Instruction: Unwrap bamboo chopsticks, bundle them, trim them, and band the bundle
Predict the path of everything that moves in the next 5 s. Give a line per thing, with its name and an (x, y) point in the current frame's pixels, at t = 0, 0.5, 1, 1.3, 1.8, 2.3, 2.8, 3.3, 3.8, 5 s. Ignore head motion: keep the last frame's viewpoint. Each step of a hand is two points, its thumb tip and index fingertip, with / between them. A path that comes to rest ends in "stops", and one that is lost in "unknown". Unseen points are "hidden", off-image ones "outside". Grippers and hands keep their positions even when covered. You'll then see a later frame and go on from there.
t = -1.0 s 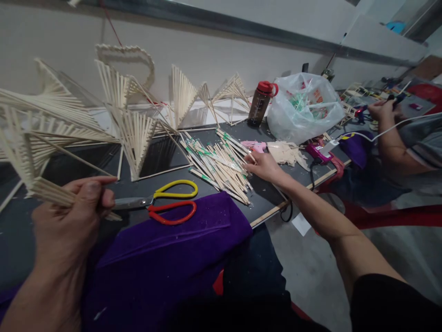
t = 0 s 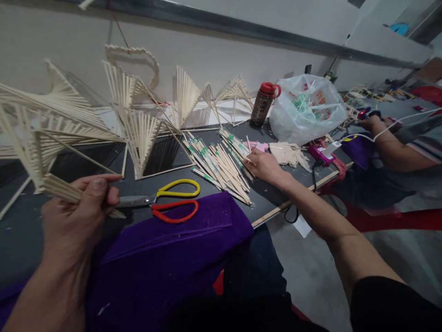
bundle of bare bamboo chopsticks: (81, 196) (83, 197) (77, 200) (52, 212) (19, 219) (48, 221) (51, 215) (49, 213) (52, 214) (59, 216)
single bamboo chopstick: (257, 166) (260, 170) (265, 176) (118, 167) (82, 198) hidden hidden hidden hidden hidden
left hand: (111, 181)/(121, 176) (111, 181)/(120, 177) (105, 179)/(117, 177) (65, 186)/(97, 172) (16, 193)/(59, 180) (54, 192)/(92, 197) (75, 195)/(94, 208) (87, 197)/(104, 201) (92, 195)/(97, 205) (93, 199)/(113, 205)
right hand: (248, 162)/(248, 162) (251, 163)/(252, 165) (243, 167)/(240, 165) (159, 192)/(160, 194) (104, 211)/(112, 213) (108, 188)/(126, 197) (60, 191)/(54, 197) (43, 206)/(38, 220) (46, 204)/(48, 216) (47, 202)/(58, 203)

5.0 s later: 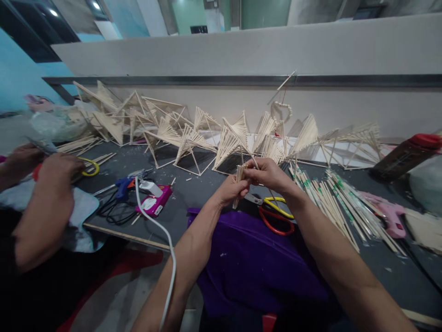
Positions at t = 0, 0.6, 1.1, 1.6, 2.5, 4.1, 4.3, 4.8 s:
bundle of bare bamboo chopsticks: (239, 182) (239, 185) (240, 178) (241, 178) (246, 176) (236, 179) stops
single bamboo chopstick: hidden hidden hidden hidden (353, 212) hidden (247, 182) (244, 182)
left hand: (254, 180)/(252, 188) (257, 181)/(258, 189) (252, 171)/(252, 179) (254, 171)/(256, 176) (260, 172)/(258, 176) (250, 179)/(254, 181) (249, 179)/(253, 178) (250, 180)/(252, 176)
right hand: (244, 173)/(243, 175) (248, 176)/(245, 180) (260, 163)/(255, 160) (340, 200)/(339, 198) (360, 212)/(361, 213) unknown

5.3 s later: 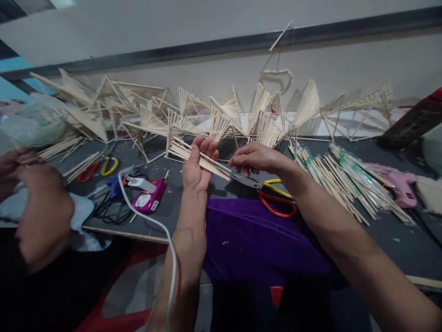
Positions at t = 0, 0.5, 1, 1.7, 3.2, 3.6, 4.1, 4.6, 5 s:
right hand: (232, 163)/(233, 169) (231, 174)/(231, 177) (231, 174)/(231, 178) (238, 170)/(240, 174) (232, 171)/(229, 172) (231, 169)/(230, 171) (233, 168)/(233, 167) (240, 163)/(241, 166) (232, 170)/(229, 169)

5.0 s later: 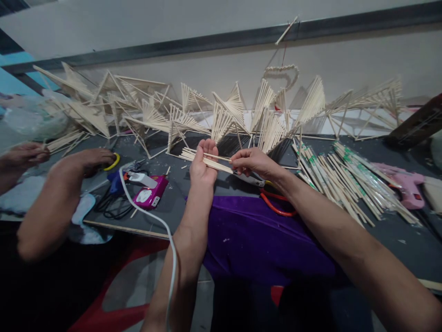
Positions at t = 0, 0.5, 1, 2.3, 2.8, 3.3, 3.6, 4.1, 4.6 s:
bundle of bare bamboo chopsticks: (207, 161) (204, 157) (207, 161) (201, 157) (207, 158) (213, 159) (231, 163) (236, 168) (237, 168)
right hand: (234, 166)/(232, 165) (235, 164)/(235, 163) (236, 164)/(235, 162) (223, 204)/(220, 208) (225, 314)/(234, 310) unknown

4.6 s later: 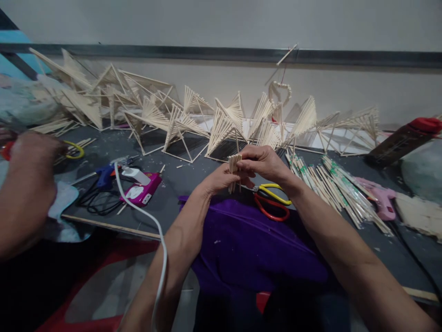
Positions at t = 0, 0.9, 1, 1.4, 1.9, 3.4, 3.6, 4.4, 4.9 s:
bundle of bare bamboo chopsticks: (235, 172) (240, 172) (240, 172) (240, 172) (243, 170) (245, 162) stops
left hand: (252, 177)/(253, 176) (255, 177)/(257, 177) (255, 175)/(257, 177) (257, 178)/(258, 178) (252, 172)/(254, 173) (255, 162)/(251, 163) stops
right hand: (237, 166)/(235, 166) (240, 163)/(242, 166) (240, 163)/(244, 166) (238, 167)/(241, 169) (242, 160)/(245, 165) (337, 185)/(332, 180) (340, 183)/(337, 176) (338, 189)/(332, 188) (350, 188)/(342, 189)

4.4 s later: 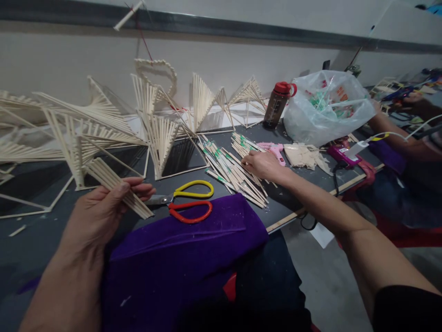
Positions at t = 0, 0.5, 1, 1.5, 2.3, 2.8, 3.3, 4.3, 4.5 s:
right hand: (246, 165)/(244, 165) (254, 160)/(251, 163) (234, 177)/(230, 171) (250, 161)/(245, 161) (239, 185)/(241, 182) (259, 163)/(258, 166) (254, 170)/(245, 168) (270, 181)/(269, 182) (256, 173)/(257, 170)

